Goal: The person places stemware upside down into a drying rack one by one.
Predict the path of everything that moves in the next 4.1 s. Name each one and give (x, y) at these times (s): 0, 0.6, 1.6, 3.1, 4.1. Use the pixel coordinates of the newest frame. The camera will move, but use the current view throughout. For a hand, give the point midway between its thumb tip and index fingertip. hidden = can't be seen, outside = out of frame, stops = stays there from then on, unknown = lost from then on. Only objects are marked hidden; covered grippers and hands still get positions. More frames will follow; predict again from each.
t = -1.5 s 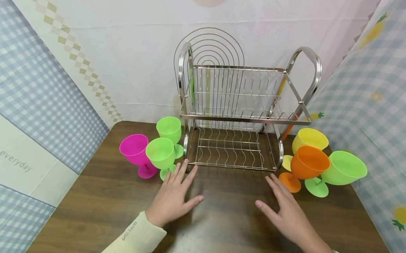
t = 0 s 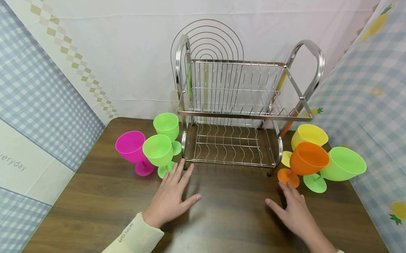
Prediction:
right hand: (274, 190) (277, 186) (281, 177) (282, 180) (280, 184)

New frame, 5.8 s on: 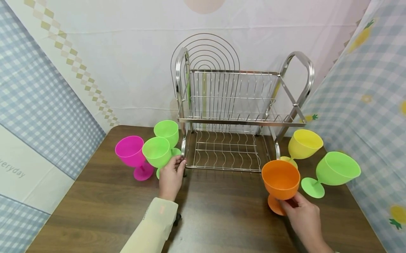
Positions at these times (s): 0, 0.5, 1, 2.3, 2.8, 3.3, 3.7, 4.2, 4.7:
orange plastic goblet: (280, 186) (271, 187) (262, 185) (249, 191) (247, 191) (245, 187) (245, 186) (247, 186) (250, 186)
left hand: (186, 158) (185, 161) (183, 168) (233, 188) (233, 188) (229, 184) stops
right hand: (281, 195) (280, 195) (270, 186) (266, 187) (263, 187) (269, 178) (295, 180) (271, 192) (263, 182)

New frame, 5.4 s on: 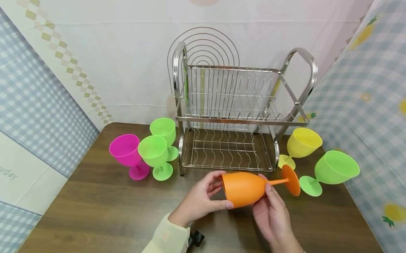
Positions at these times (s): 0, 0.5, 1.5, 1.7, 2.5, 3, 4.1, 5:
orange plastic goblet: (252, 188) (259, 188) (281, 176) (283, 174) (292, 142) (292, 126) (289, 100) (280, 90)
left hand: (232, 186) (230, 185) (176, 154) (178, 157) (183, 159) stops
right hand: (265, 179) (273, 177) (296, 161) (296, 159) (301, 124) (300, 105) (293, 77) (280, 66)

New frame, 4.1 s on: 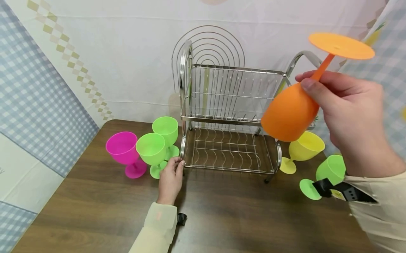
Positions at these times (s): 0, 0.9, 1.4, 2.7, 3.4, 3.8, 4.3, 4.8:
orange plastic goblet: (299, 102) (289, 92) (284, 87) (277, 92) stops
right hand: (304, 80) (291, 68) (283, 64) (280, 75) (295, 83) (315, 93) (332, 103) (330, 120)

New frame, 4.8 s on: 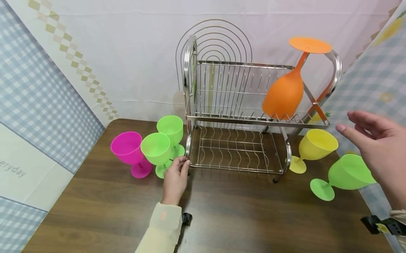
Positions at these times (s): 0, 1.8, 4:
green plastic goblet: (344, 176) hidden (291, 181)
left hand: (190, 159) (191, 159) (207, 160)

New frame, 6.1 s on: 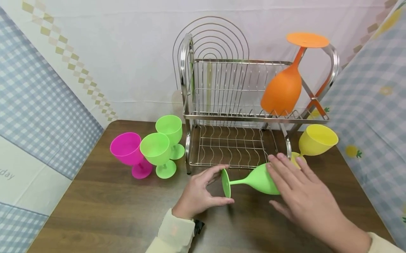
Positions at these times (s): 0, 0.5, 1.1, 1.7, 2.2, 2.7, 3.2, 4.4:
green plastic goblet: (261, 179) (259, 180) (263, 179) (256, 178) (258, 170) (262, 157) (267, 137) (266, 88)
left hand: (232, 184) (233, 183) (225, 172) (190, 152) (189, 154) (190, 158) stops
right hand: (271, 180) (270, 176) (271, 180) (261, 181) (260, 175) (261, 164) (267, 146) (265, 96)

